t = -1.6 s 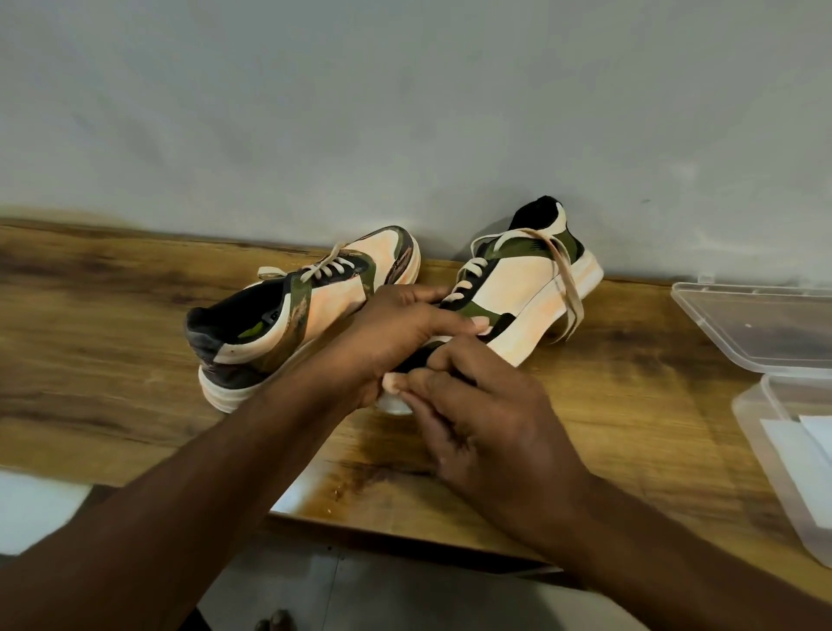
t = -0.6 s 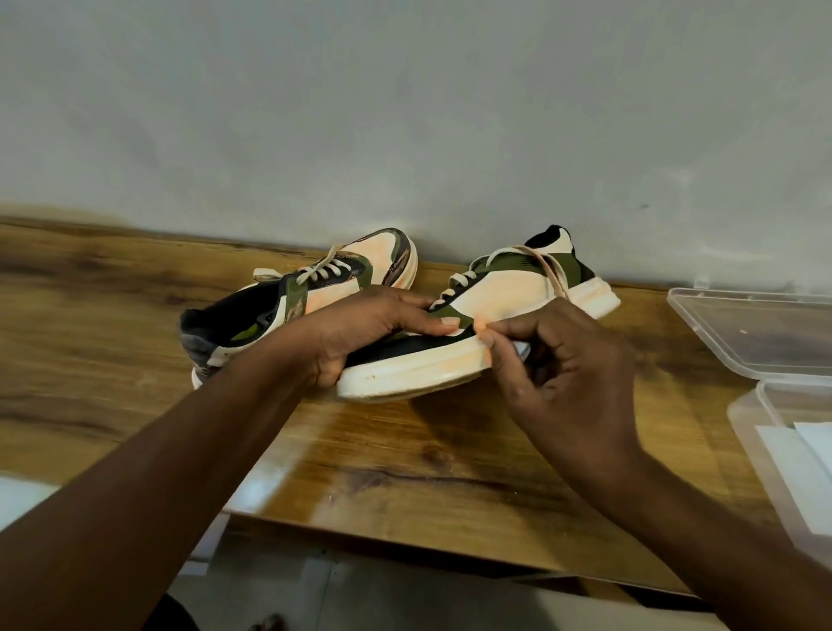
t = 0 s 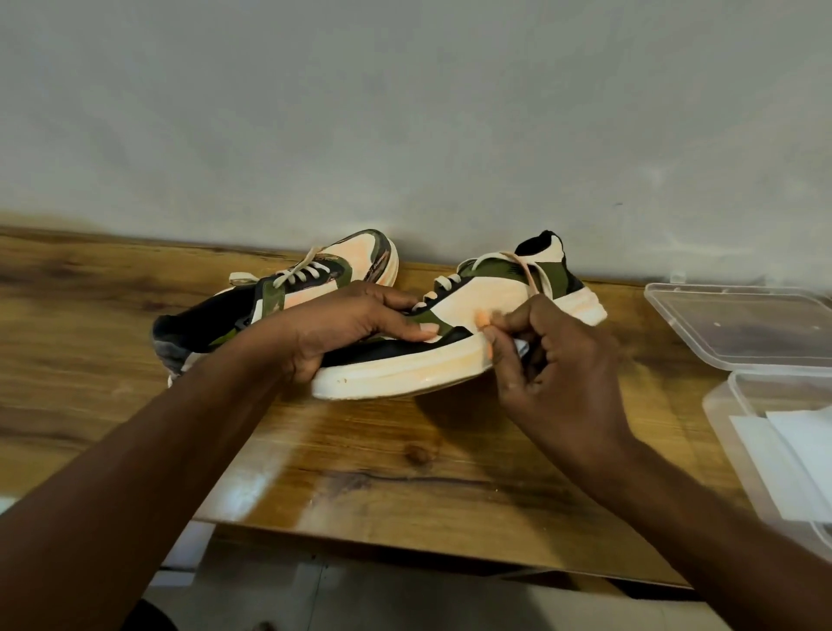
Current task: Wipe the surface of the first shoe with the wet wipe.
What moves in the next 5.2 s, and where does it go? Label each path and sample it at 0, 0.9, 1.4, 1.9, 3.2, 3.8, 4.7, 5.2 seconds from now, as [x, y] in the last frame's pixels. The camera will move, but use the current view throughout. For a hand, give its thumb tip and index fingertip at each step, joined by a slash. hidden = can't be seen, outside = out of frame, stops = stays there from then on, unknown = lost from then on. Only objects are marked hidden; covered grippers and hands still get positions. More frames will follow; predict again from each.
orange-stained wet wipe: [489, 321] [527, 299] [521, 292] [527, 284] [491, 310] [441, 337] [508, 298] [552, 284]
left hand: [433, 339]/[448, 325] [430, 340]/[444, 325] [428, 342]/[442, 324] [437, 340]/[450, 320] [425, 329]/[437, 320] [425, 337]/[446, 320] [489, 376]/[451, 283] [488, 377]/[465, 286]
right hand: [490, 334]/[497, 327] [527, 306]/[534, 306] [523, 295]/[533, 297] [533, 290]/[544, 287] [493, 321]/[497, 318] [444, 348]/[450, 342] [513, 300]/[517, 301] [556, 287]/[563, 287]

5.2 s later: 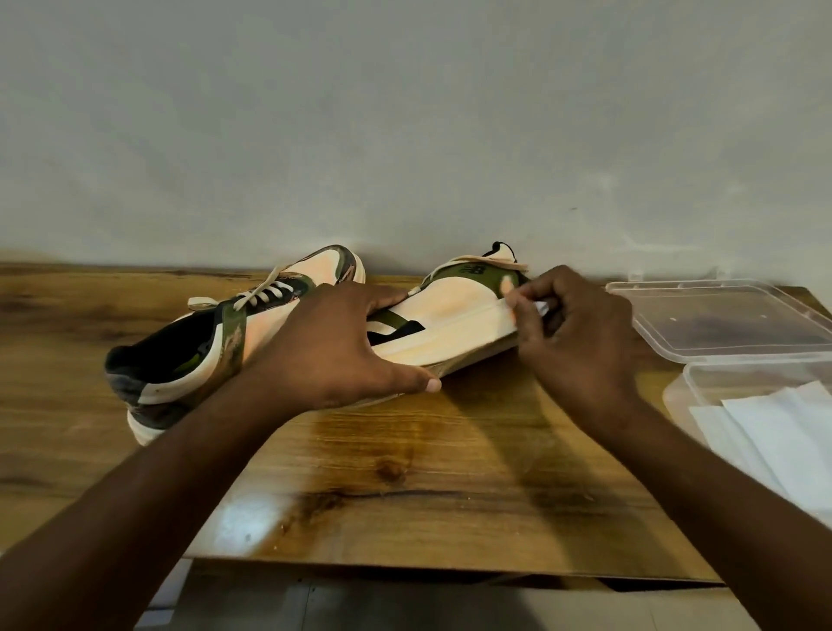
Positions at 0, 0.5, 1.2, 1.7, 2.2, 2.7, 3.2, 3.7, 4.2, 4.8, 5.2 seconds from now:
white, green and black sneaker: [429, 320] [429, 319] [429, 319] [435, 317] [439, 314] [467, 315] [469, 315] [467, 302] [471, 301] [503, 274] [468, 270]
orange-stained wet wipe: [511, 290] [546, 283] [506, 292] [558, 294] [551, 297] [588, 314] [593, 311] [594, 331] [578, 303] [631, 284] [568, 269]
left hand: [449, 387]/[427, 296] [439, 386]/[426, 294] [422, 379]/[435, 303] [421, 378]/[433, 292] [410, 373]/[442, 291] [420, 370]/[461, 287] [418, 371]/[457, 290] [442, 358]/[450, 276] [449, 351]/[461, 279] [469, 343]/[469, 234] [482, 340]/[437, 201]
right hand: [515, 292]/[521, 292] [544, 277]/[552, 284] [506, 298]/[514, 295] [555, 289]/[561, 300] [553, 289]/[559, 304] [580, 313]/[586, 322] [585, 313]/[588, 316] [596, 322]/[598, 328] [580, 303]/[588, 302] [650, 268]/[658, 269] [583, 264]/[591, 250]

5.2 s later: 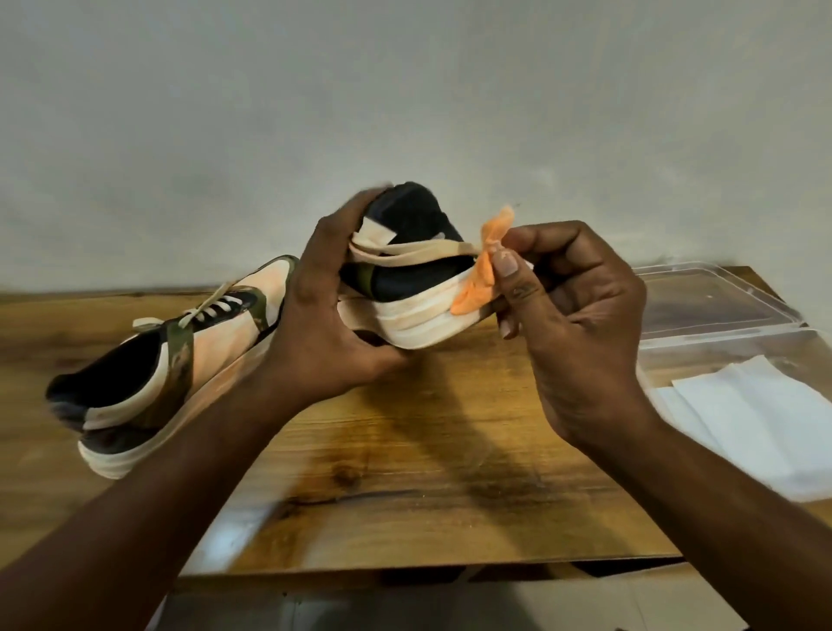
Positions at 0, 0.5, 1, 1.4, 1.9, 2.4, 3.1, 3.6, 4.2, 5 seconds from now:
white, green and black sneaker: [406, 271] [402, 269] [420, 272] [418, 272] [423, 283] [436, 277] [423, 263] [432, 258] [439, 263] [427, 275]
orange-stained wet wipe: [487, 263] [475, 273] [477, 269] [433, 302] [479, 274] [471, 286] [478, 274] [409, 310] [420, 314] [500, 266]
left hand: [426, 338]/[369, 205] [426, 334]/[374, 238] [436, 338]/[389, 250] [437, 340]/[396, 261] [438, 341]/[401, 254] [454, 339]/[415, 252] [443, 330]/[395, 248] [445, 311]/[408, 257] [453, 317]/[417, 261] [447, 336]/[398, 251]
right hand: [501, 257]/[507, 243] [488, 284]/[491, 272] [493, 283]/[496, 273] [445, 316]/[450, 315] [481, 282]/[489, 281] [479, 299]/[492, 297] [489, 288]/[499, 291] [441, 318]/[441, 316] [451, 325]/[448, 323] [505, 270]/[509, 275]

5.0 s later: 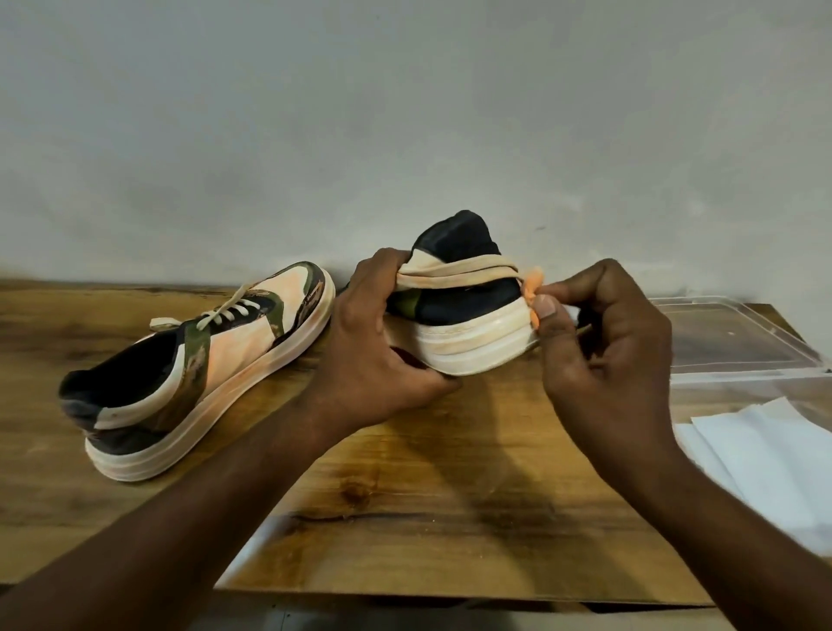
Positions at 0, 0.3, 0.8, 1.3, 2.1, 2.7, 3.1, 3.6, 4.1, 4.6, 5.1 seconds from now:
white, green and black sneaker: [455, 297] [458, 293] [385, 327] [365, 293] [359, 295] [374, 314] [400, 298] [381, 301] [385, 299] [393, 314] [401, 338]
orange-stained wet wipe: [534, 294] [537, 288] [464, 297] [393, 333] [406, 291] [414, 296] [352, 335] [355, 348] [345, 345] [384, 332] [382, 360]
left hand: [472, 360]/[428, 270] [465, 364]/[420, 258] [342, 413]/[376, 276] [367, 369]/[350, 262] [349, 362]/[349, 290] [390, 387]/[367, 300] [396, 393]/[383, 319] [346, 361]/[340, 301] [335, 360]/[341, 310] [348, 390]/[342, 305] [348, 440]/[352, 317]
right hand: [540, 299]/[543, 305] [547, 288]/[548, 302] [475, 310]/[476, 304] [404, 349]/[410, 340] [414, 307]/[413, 299] [418, 307]/[421, 307] [377, 351]/[379, 347] [359, 371]/[367, 362] [355, 365]/[360, 360] [393, 351]/[398, 349] [385, 373]/[389, 370]

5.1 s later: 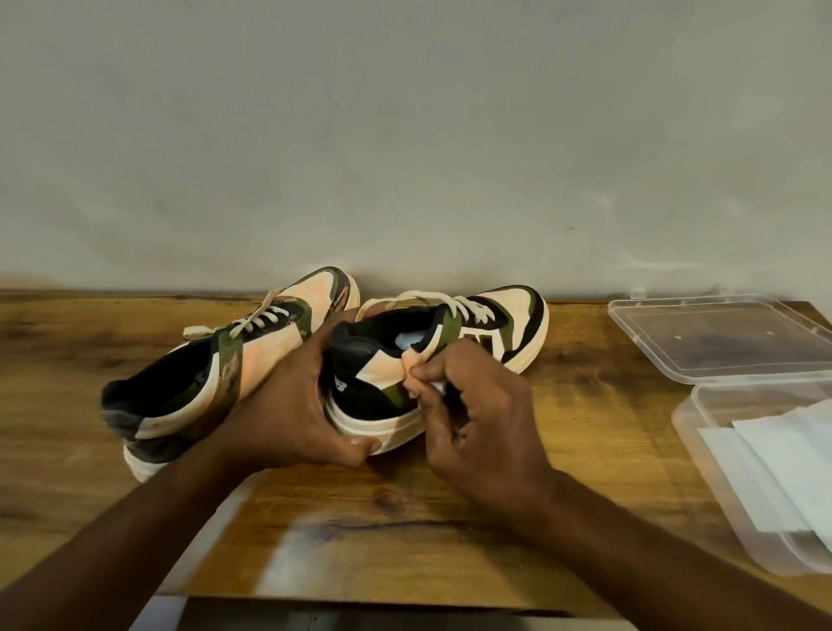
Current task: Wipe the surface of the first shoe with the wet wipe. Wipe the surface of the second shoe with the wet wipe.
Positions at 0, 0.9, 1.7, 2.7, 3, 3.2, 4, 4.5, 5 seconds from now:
white, green and black sneaker: [435, 345] [491, 384] [612, 407] [568, 421] stops
white, green and black sneaker: [229, 368] [229, 368] [229, 368] [229, 368] [257, 361] [264, 354] [405, 402] [400, 410] [397, 379]
orange-stained wet wipe: [413, 367] [547, 312] [632, 293] [516, 249] [370, 350] [355, 391] [409, 333] [389, 356] [371, 385]
left hand: [380, 447]/[381, 324] [503, 518]/[476, 343] [676, 556]/[626, 406] [341, 264]/[296, 232] [220, 326]/[186, 357] [245, 359]/[211, 362] [366, 368]/[357, 382] [343, 365]/[354, 378] [337, 348]/[347, 352]
right hand: [417, 380]/[421, 377] [550, 297]/[552, 308] [640, 272]/[644, 285] [522, 233]/[524, 235] [375, 358]/[372, 347] [359, 410]/[353, 380] [440, 345]/[424, 319] [415, 362]/[407, 340] [376, 393]/[375, 357]

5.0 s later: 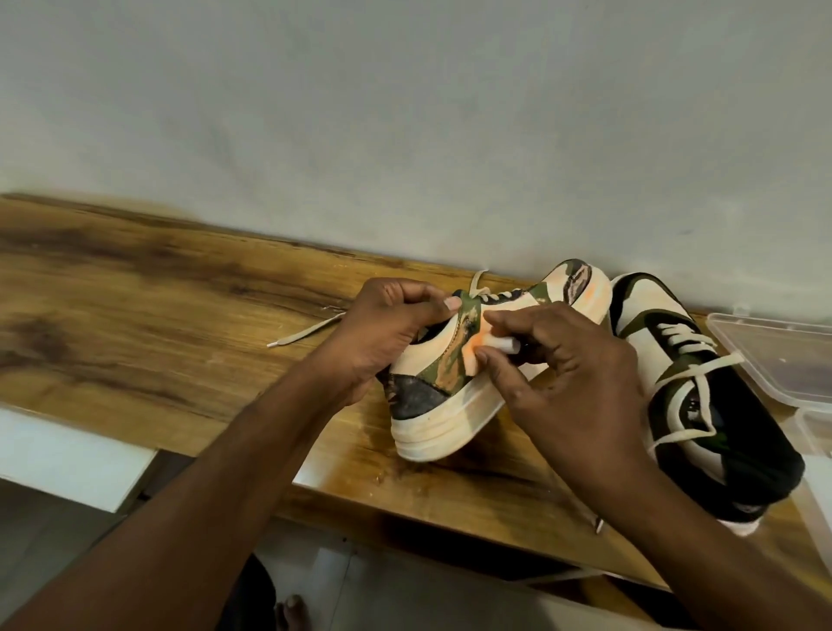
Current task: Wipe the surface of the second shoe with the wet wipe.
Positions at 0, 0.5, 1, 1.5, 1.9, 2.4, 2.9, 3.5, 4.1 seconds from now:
orange-stained wet wipe: [486, 342] [443, 367] [454, 361] [447, 353] [427, 372] [451, 362] [476, 345] [462, 356] [436, 369]
left hand: [452, 307]/[457, 312] [454, 307]/[457, 309] [456, 309]/[460, 306] [440, 308]/[442, 307] [441, 308]/[443, 307] [444, 307]/[445, 301] [445, 305]/[445, 300] [457, 308]/[456, 300] [461, 308]/[458, 301]
right hand: [490, 350]/[494, 318] [452, 371]/[453, 341] [458, 367]/[457, 342] [450, 358]/[450, 335] [431, 377]/[427, 353] [451, 370]/[447, 348] [472, 349]/[470, 330] [462, 359]/[459, 340] [436, 374]/[434, 353]

